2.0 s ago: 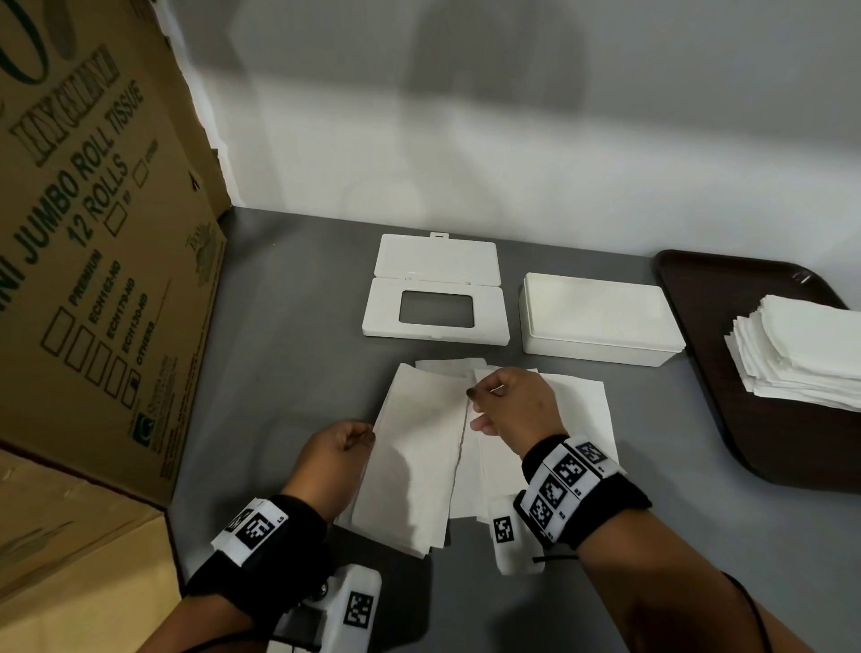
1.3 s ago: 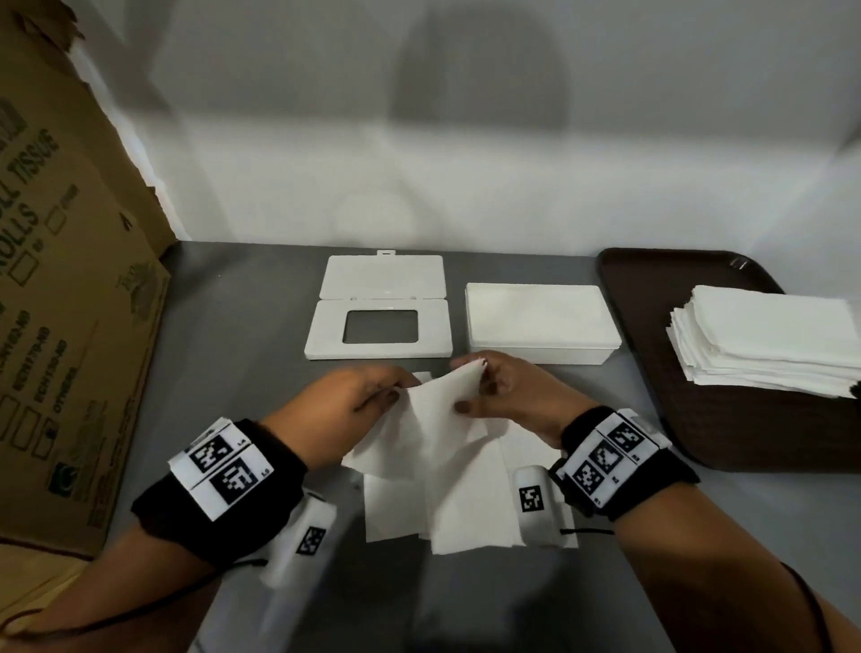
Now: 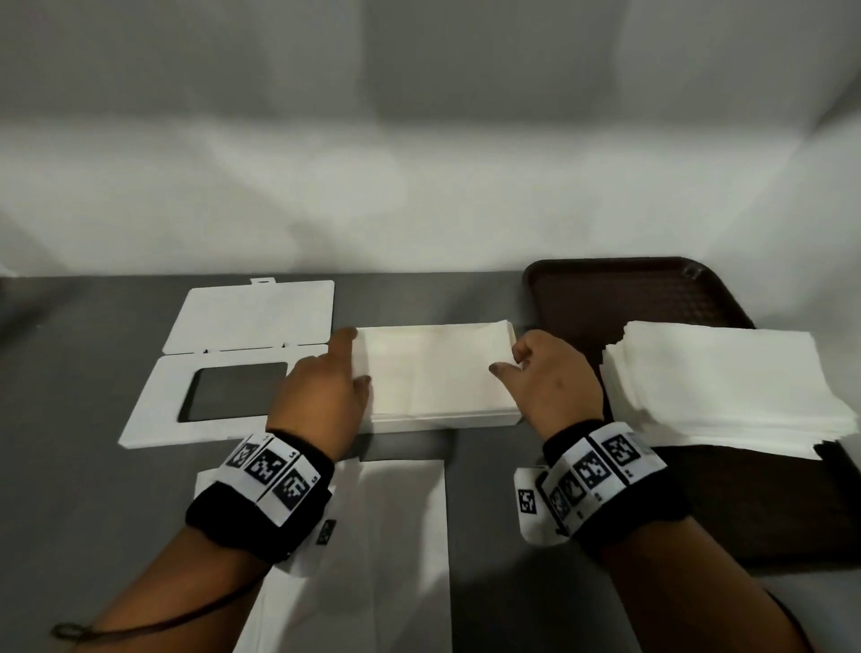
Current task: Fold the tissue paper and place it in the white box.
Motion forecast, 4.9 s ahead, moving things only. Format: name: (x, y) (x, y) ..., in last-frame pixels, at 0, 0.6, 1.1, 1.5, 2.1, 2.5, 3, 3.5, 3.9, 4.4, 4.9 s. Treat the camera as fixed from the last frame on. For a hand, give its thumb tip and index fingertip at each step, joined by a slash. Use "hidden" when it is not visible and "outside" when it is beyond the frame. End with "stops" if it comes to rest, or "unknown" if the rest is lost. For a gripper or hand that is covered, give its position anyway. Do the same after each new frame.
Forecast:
folded white tissue: (347, 572) (347, 572) (347, 572) (347, 572) (347, 572) (343, 553) (353, 617) (428, 539) (425, 395) (428, 369) (431, 366)
left hand: (366, 377)/(353, 331) (424, 393)/(417, 347) (417, 382)/(410, 359) (296, 490)/(298, 470) (272, 624)/(252, 551) (275, 622)/(249, 553) (274, 635)/(269, 455) (384, 492)/(396, 475) (370, 366)/(353, 355) (372, 374)/(354, 311) (421, 385)/(413, 348)
right hand: (494, 360)/(517, 362) (459, 395)/(452, 347) (466, 379)/(459, 349) (407, 486)/(421, 457) (318, 589)/(374, 555) (310, 588)/(348, 555) (315, 630)/(331, 605) (450, 545)/(455, 558) (498, 385)/(502, 389) (489, 347)/(509, 358) (455, 381)/(454, 349)

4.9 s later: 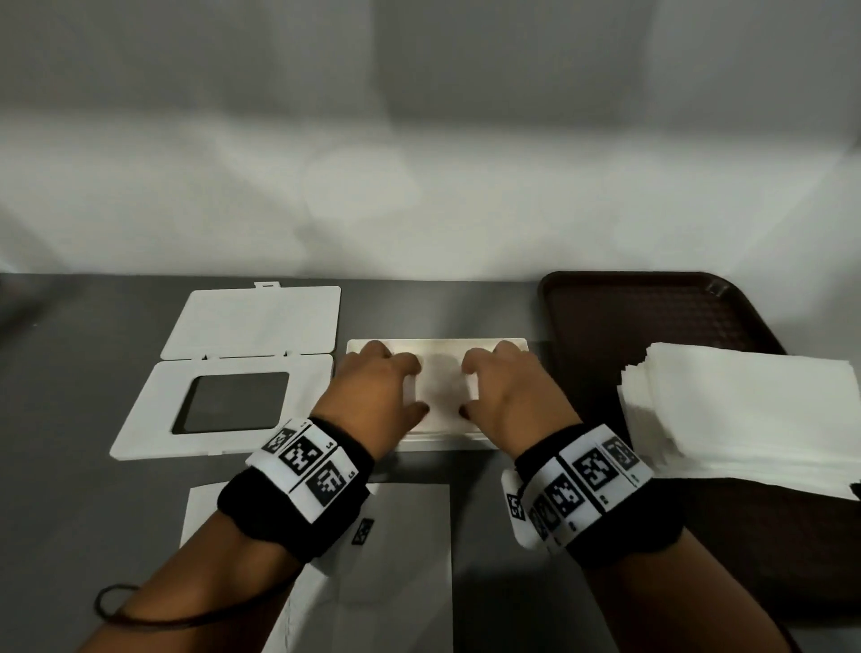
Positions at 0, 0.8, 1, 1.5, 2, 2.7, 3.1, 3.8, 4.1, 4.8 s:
folded white tissue: (440, 385) (400, 457) (400, 457) (400, 457) (400, 457) hidden hidden hidden hidden hidden
folded white tissue: (404, 568) (404, 568) (404, 568) (433, 579) (455, 481) (440, 384) (444, 387) (432, 393) stops
folded white tissue: hidden hidden hidden (348, 585) (348, 585) (348, 585) (348, 585) (348, 585) (348, 585) (386, 530)
left hand: (428, 403)/(420, 363) (365, 485)/(369, 463) (339, 545)/(336, 519) (342, 593)/(321, 527) (382, 596)/(387, 573) (364, 365)/(346, 325) (367, 381)/(364, 336) (287, 444)/(283, 424) (249, 551)/(240, 521) (267, 575)/(260, 511)
right hand: (464, 399)/(464, 365) (425, 504)/(434, 486) (405, 554)/(423, 481) (424, 555)/(429, 557) (486, 484)/(521, 442) (516, 389)/(535, 403) (508, 397)/(531, 411) (459, 438)/(476, 439) (339, 547)/(364, 478) (404, 509)/(423, 505)

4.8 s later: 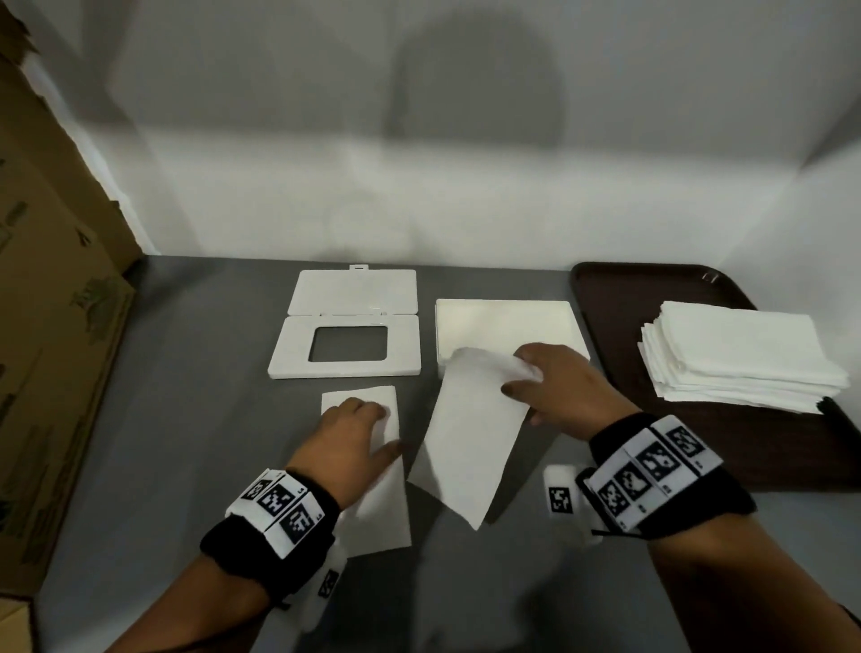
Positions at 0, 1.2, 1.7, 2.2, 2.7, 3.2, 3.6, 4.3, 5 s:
folded white tissue: (474, 431) (506, 337) (506, 332) (508, 331) (508, 331) (508, 331) (508, 331) hidden hidden
folded white tissue: (374, 485) (374, 485) (374, 485) (374, 485) (363, 474) (379, 441) (471, 426) (514, 327) (513, 330)
left hand: (405, 439)/(389, 406) (455, 331)/(448, 289) (454, 331)/(442, 300) (359, 426)/(343, 407) (347, 475)/(331, 443) (372, 437)/(369, 422) (461, 410)/(456, 417) (465, 322)/(445, 293) (505, 347)/(497, 315)
right hand: (507, 384)/(518, 386) (572, 336)/(583, 343) (564, 330)/(579, 328) (407, 424)/(414, 412) (379, 436)/(385, 414) (400, 423)/(410, 421) (524, 395)/(525, 385) (570, 329)/(586, 341) (527, 344)/(517, 316)

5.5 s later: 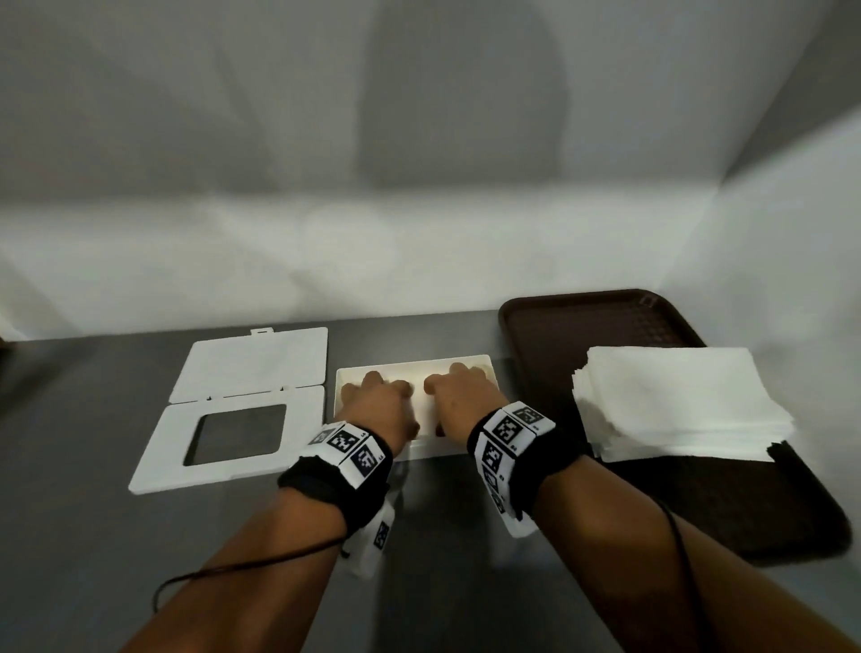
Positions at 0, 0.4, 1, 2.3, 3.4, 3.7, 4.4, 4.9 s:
folded white tissue: (418, 397) (433, 402) (389, 401) (389, 401) hidden hidden hidden hidden
folded white tissue: (679, 390) (679, 390) (679, 390) (666, 374) (423, 397) (425, 403) (423, 403) (350, 397)
left hand: (416, 425)/(409, 388) (408, 411)/(410, 400) (625, 348)/(620, 333) (649, 354)/(644, 339) (361, 391)/(346, 355) (361, 407)/(346, 356) (413, 412)/(406, 378) (519, 357)/(508, 342)
right hand: (439, 406)/(430, 386) (461, 406)/(465, 366) (726, 352)/(712, 331) (688, 352)/(695, 349) (474, 371)/(493, 375) (471, 381)/(490, 385) (441, 409)/(440, 383) (594, 357)/(586, 333)

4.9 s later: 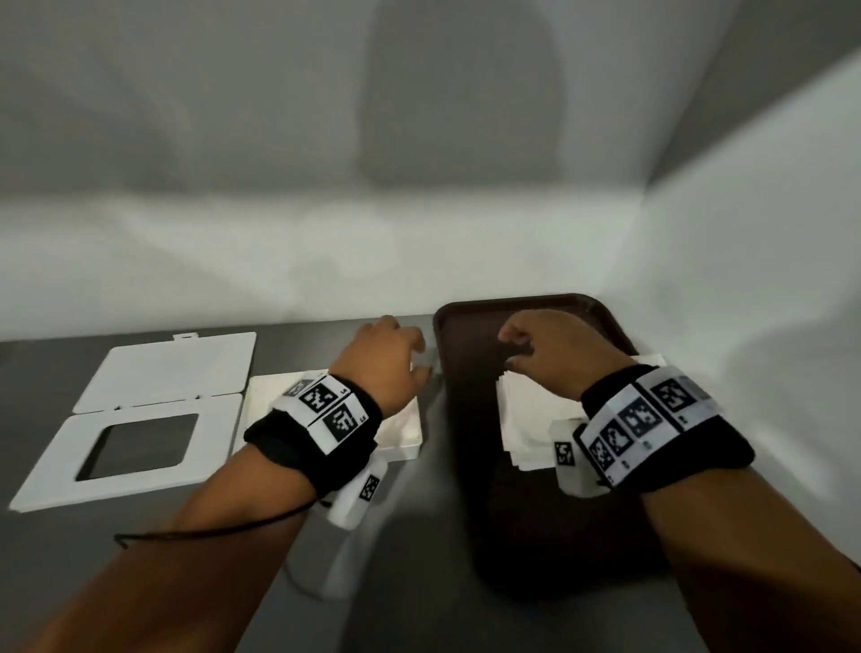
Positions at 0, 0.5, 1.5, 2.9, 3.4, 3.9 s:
folded white tissue: (538, 408) (620, 396) (486, 369) (295, 405) (301, 407) (368, 410)
left hand: (429, 364)/(423, 348) (543, 376)/(531, 360) (405, 329)/(409, 326) (276, 409)/(274, 382) (317, 431)/(311, 391) (369, 383)/(364, 359)
right hand: (504, 364)/(500, 338) (603, 399)/(594, 354) (512, 345)/(519, 339) (387, 394)/(399, 372) (372, 417)/(364, 396) (437, 382)/(433, 361)

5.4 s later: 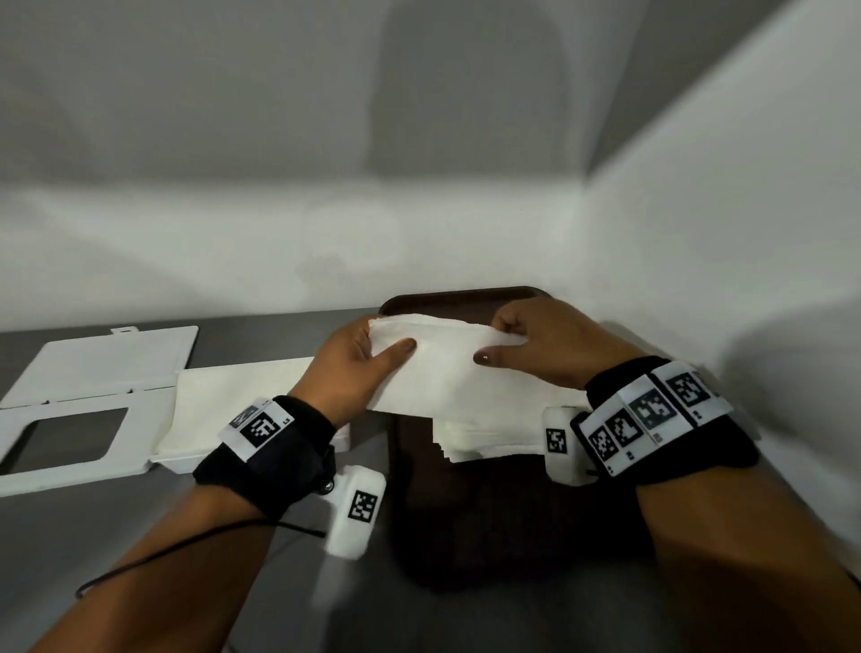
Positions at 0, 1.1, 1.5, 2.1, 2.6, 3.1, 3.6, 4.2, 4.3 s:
folded white tissue: (457, 370) (151, 293) (222, 393) (224, 397) (224, 399) (227, 399) (273, 403) stops
left hand: (412, 341)/(412, 328) (124, 283)/(124, 273) (194, 369)/(180, 362) (180, 403)/(170, 374) (240, 411)/(238, 374) (245, 411)/(251, 389) (296, 355)/(292, 347) (487, 374)/(479, 339) (493, 379)/(481, 348)
right hand: (474, 355)/(497, 351) (298, 278)/(312, 287) (326, 368)/(334, 373) (337, 367)/(349, 385) (291, 412)/(288, 370) (294, 407)/(292, 389) (389, 369)/(389, 350) (535, 389)/(530, 348) (537, 383)/(532, 357)

